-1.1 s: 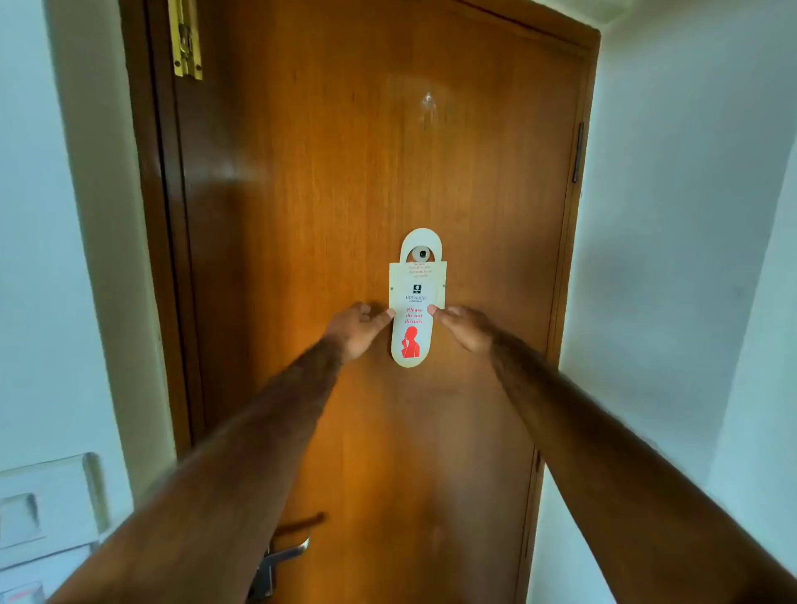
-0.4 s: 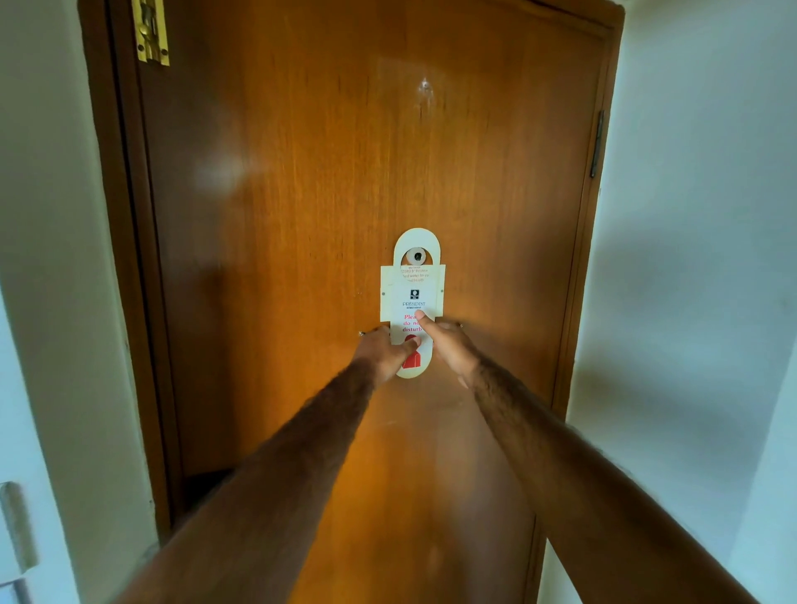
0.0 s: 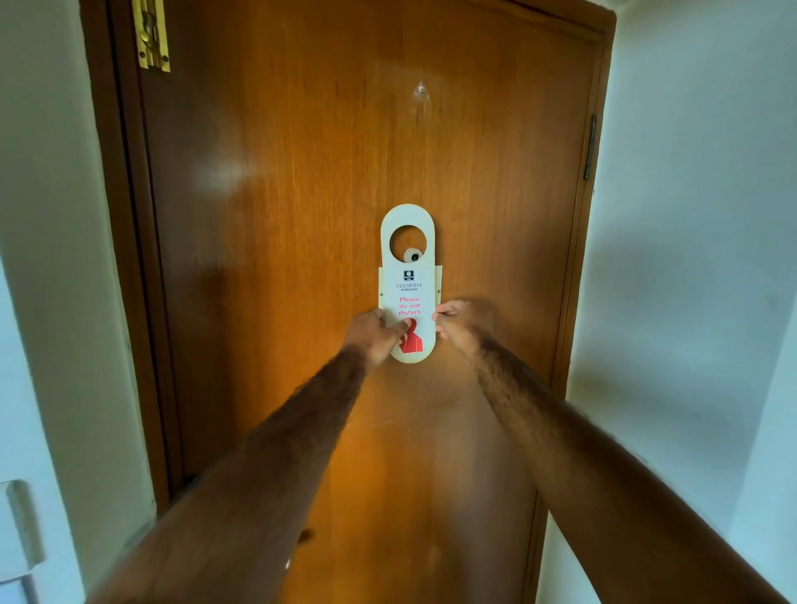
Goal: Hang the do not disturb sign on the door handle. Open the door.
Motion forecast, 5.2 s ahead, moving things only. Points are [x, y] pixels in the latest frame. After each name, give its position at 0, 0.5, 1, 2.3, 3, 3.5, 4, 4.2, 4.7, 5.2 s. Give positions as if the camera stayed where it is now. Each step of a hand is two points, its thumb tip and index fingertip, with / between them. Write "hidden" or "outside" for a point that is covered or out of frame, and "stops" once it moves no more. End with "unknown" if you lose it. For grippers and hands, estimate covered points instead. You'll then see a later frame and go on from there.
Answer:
white do not disturb sign: [408, 284] [355, 297] [239, 336] [213, 391] [203, 405] [168, 454] [118, 574] outside outside hidden
brown wooden door: [367, 336] [367, 336] [367, 336] [367, 336] [338, 428] [350, 457] [387, 488] [385, 507] outside [404, 563]
left hand: [413, 321]/[392, 312] [338, 321]/[329, 318] [231, 360]/[226, 348] [199, 419]/[195, 413] [196, 437]/[193, 429] [188, 475]/[191, 462] [180, 558]/[181, 545] outside outside outside
right hand: [431, 317]/[435, 313] [382, 328]/[388, 323] [282, 371]/[287, 365] [211, 572]/outside [213, 589]/outside outside outside outside outside outside

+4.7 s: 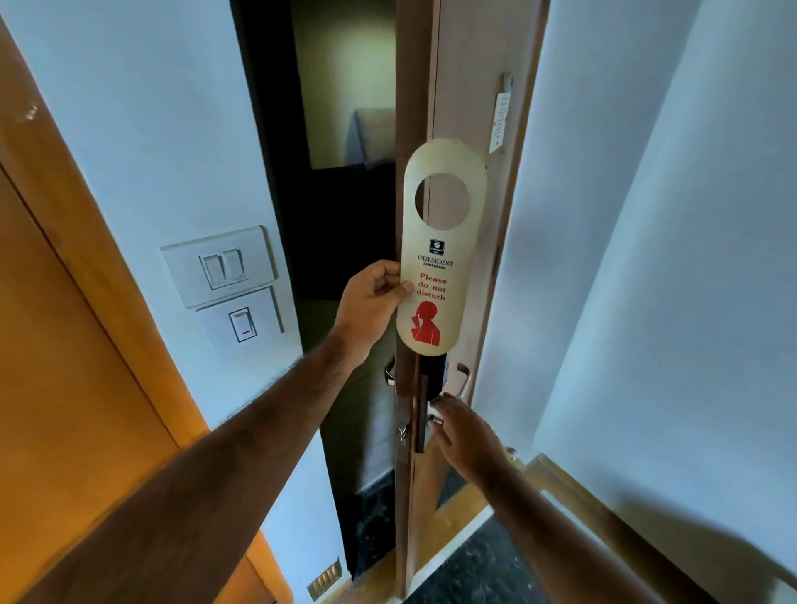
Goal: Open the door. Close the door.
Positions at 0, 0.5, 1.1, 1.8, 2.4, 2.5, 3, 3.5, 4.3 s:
white do not disturb sign: [437, 249] [507, 268] [410, 311] [459, 378] [490, 433] [491, 435] [464, 437] hidden hidden
brown wooden door: [476, 274] [475, 249] [512, 267] [537, 279] [542, 286] [541, 288] [521, 287] [456, 333] [420, 249]
left hand: [407, 286]/[411, 277] [479, 301]/[481, 290] [433, 320]/[424, 332] [433, 398]/[444, 387] [493, 464]/[498, 425] [488, 461]/[491, 429] [456, 339]/[450, 295] [487, 261]/[502, 207] [382, 251]/[392, 206]
right hand: [430, 421]/[428, 402] [452, 426]/[435, 390] [491, 430]/[474, 395] [524, 443]/[504, 414] [521, 436]/[503, 401] [518, 439]/[500, 402] [498, 433]/[480, 401] [425, 417]/[410, 383] [393, 385]/[394, 349]

